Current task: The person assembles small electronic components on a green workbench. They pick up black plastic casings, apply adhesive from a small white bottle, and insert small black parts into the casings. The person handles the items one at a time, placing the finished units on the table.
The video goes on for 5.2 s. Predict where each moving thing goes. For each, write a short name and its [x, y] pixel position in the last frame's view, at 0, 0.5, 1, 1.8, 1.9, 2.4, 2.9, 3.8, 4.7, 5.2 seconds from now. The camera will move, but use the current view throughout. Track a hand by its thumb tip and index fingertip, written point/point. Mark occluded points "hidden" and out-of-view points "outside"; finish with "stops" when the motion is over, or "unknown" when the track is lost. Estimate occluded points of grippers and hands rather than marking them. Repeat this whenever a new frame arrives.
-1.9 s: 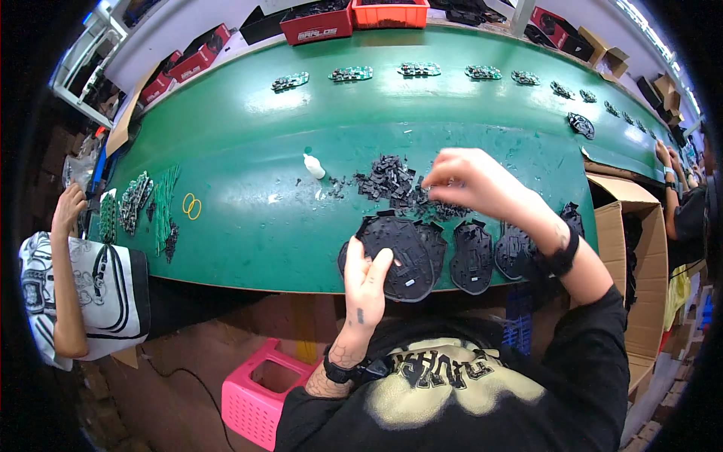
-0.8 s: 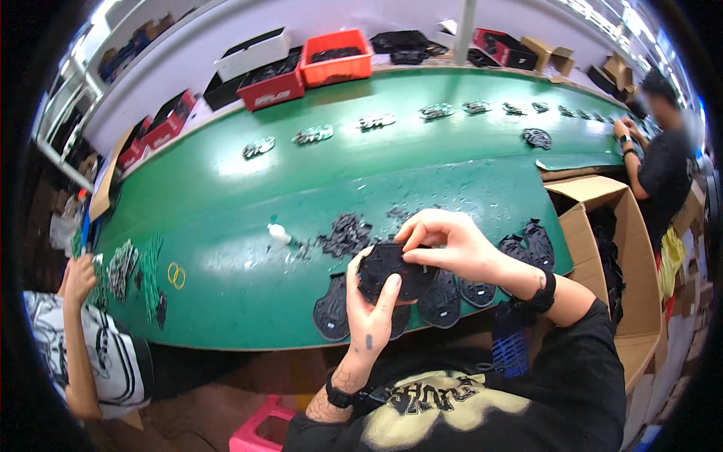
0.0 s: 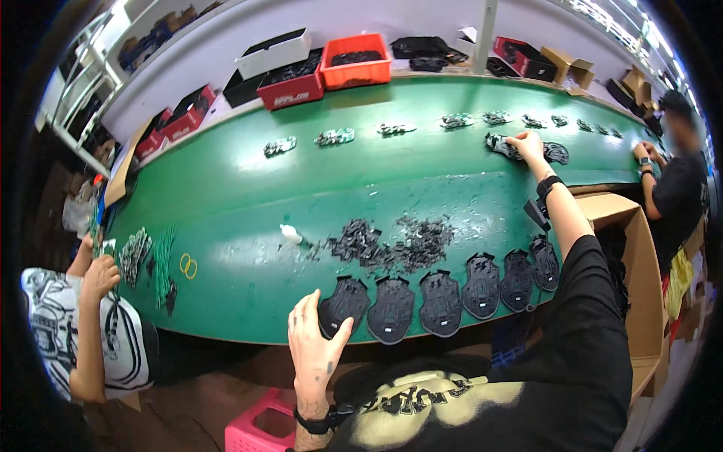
black plastic mouse casing: [343, 307] [343, 312] [335, 306] [333, 313] [337, 317] [374, 307] [375, 304] [384, 302] [383, 302] [366, 307]
left hand: [346, 323]/[316, 293] [357, 323]/[323, 301] [348, 316]/[323, 301] [337, 312]/[317, 301] [333, 309]/[320, 300] [358, 296]/[350, 268] [361, 296]/[350, 267] [371, 293]/[358, 263] [376, 294]/[364, 266] [356, 300]/[343, 275]
right hand: [505, 139]/[517, 139] [418, 191]/[414, 186] [404, 234]/[400, 231] [402, 216]/[402, 211] [402, 223]/[404, 220] [417, 314]/[409, 307] [413, 323]/[407, 316] [417, 318]/[416, 310] [418, 316]/[420, 302] [385, 229]/[385, 222]

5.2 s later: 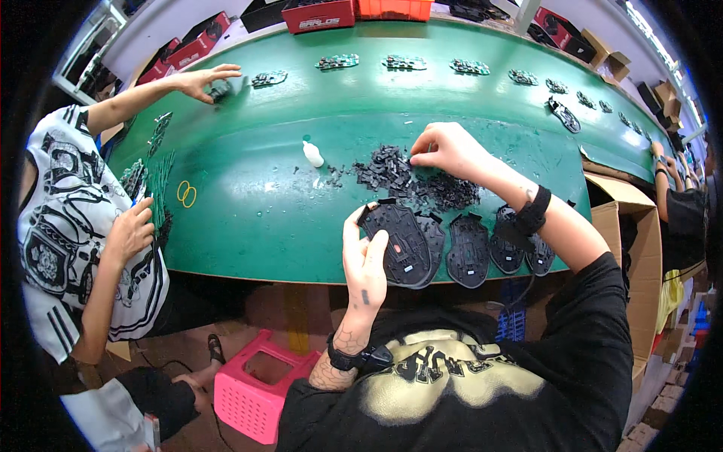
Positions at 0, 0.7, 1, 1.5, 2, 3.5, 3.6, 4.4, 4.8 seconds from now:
black plastic mouse casing: [398, 242] [415, 230] [431, 211] [450, 213] [537, 106] [564, 118] stops
black plastic mouse casing: [432, 243] [432, 243] [432, 243] [432, 243] [432, 243] [417, 260] [414, 263] [404, 272] [399, 265]
left hand: [383, 233]/[371, 204] [399, 222]/[380, 190] [418, 211]/[392, 183] [444, 221]/[418, 185] [320, 244]/[310, 226] [379, 230]/[368, 210] [377, 229]/[366, 208] [358, 223]/[354, 191] [360, 225]/[353, 192]
right hand: [418, 162]/[418, 155] [445, 180]/[438, 172] [452, 210]/[452, 203] [469, 191]/[459, 184] [539, 102]/[540, 98] [493, 160]/[493, 154] [497, 157]/[496, 151] [595, 298]/[598, 288] [596, 278]/[598, 271]

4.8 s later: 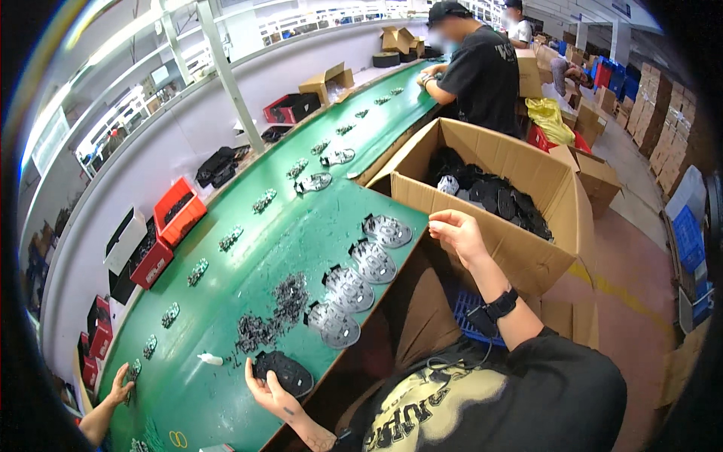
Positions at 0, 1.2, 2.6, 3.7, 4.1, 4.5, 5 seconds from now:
black plastic mouse casing: [284, 374] [266, 336] [244, 308] [245, 354] [219, 367] [215, 361] [223, 327]
left hand: [271, 374]/[250, 360] [261, 375]/[249, 372] [292, 318]/[272, 310] [292, 357]/[278, 352] [270, 367]/[257, 363] [267, 361]/[251, 357] [269, 354]/[253, 348]
right hand: [433, 224]/[430, 219] [403, 137]/[403, 133] [326, 307]/[318, 305] [305, 336]/[296, 328] [289, 345]/[281, 345] [293, 353]/[287, 349] [292, 325]/[288, 322]

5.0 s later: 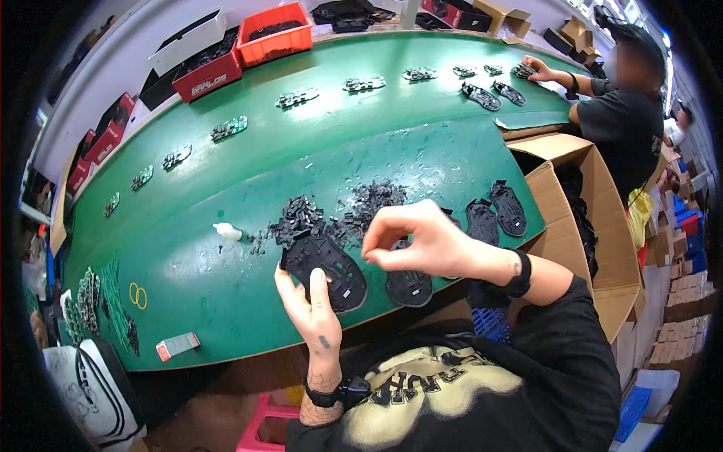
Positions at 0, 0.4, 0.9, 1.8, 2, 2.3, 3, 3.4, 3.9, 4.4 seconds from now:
black plastic mouse casing: [325, 271] [349, 268] [318, 281] [335, 314] [351, 301] [367, 255] [398, 237] [340, 251] [324, 254] [320, 253]
left hand: [317, 271]/[297, 250] [341, 265]/[322, 244] [309, 276]/[293, 261] [328, 315]/[301, 285] [344, 303]/[317, 267] [361, 256]/[335, 220] [393, 229]/[370, 193] [333, 251]/[312, 218] [319, 256]/[303, 222] [315, 256]/[296, 220]
right hand: [376, 259]/[372, 251] [398, 266]/[394, 259] [430, 270]/[427, 264] [417, 285]/[407, 276] [416, 296]/[409, 288] [415, 273]/[412, 264] [425, 246]/[425, 235] [381, 267]/[377, 257] [362, 270]/[359, 260] [360, 271]/[358, 260]

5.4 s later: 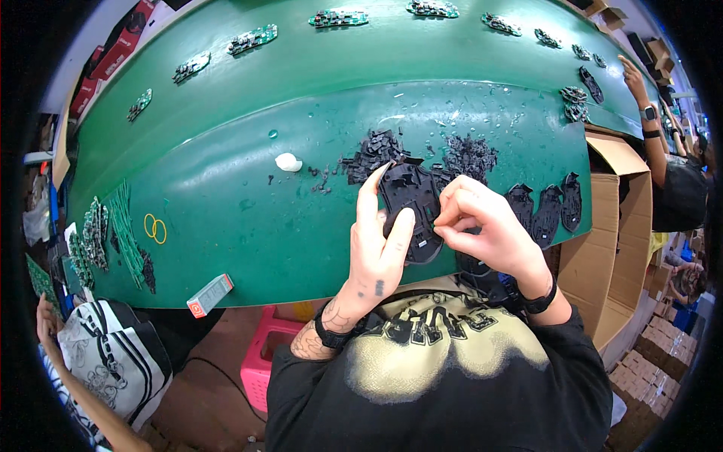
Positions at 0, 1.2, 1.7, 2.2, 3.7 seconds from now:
black plastic mouse casing: [411, 211] [372, 207] [522, 146] [570, 67] [604, 83]
bunch of green circuit boards: [575, 105] [575, 105] [575, 105] [575, 105] [570, 129]
left hand: [407, 212]/[386, 166] [372, 214]/[334, 172] [428, 197]/[386, 142] [331, 237]/[304, 209] [337, 233]/[320, 206]
right hand: [441, 233]/[448, 224] [417, 210]/[417, 199] [494, 140]/[483, 134] [566, 58]/[568, 61] [580, 147]/[575, 111]

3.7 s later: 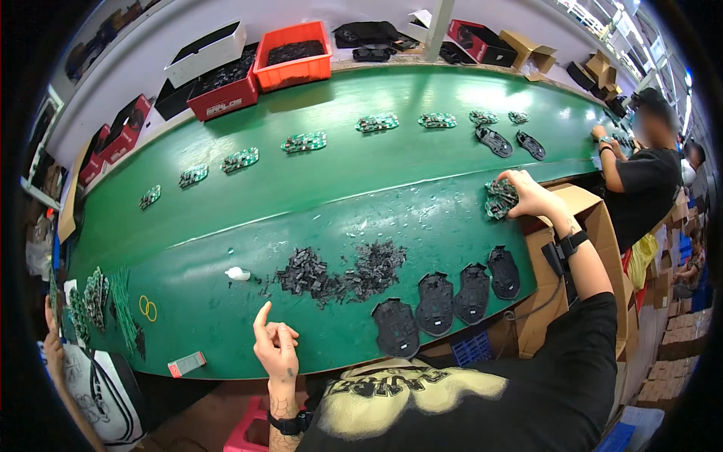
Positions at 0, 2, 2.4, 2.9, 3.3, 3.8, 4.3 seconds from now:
black plastic mouse casing: [395, 328] [395, 328] [395, 328] [395, 328] [395, 328] [407, 331] [312, 334]
bunch of green circuit boards: [500, 199] [173, 295] [153, 299] [158, 287] stops
left hand: [280, 324]/[267, 304] [166, 295]/[166, 288] [145, 301]/[148, 292] [128, 309]/[131, 283] [336, 340]/[343, 311] [398, 320]/[392, 300] [304, 318]/[301, 306]
right hand: [512, 213]/[501, 180] [476, 253]/[471, 240] [500, 266]/[496, 250] [434, 312]/[430, 285] [441, 289]/[443, 262] [448, 266]/[448, 247] [364, 254]/[363, 249]

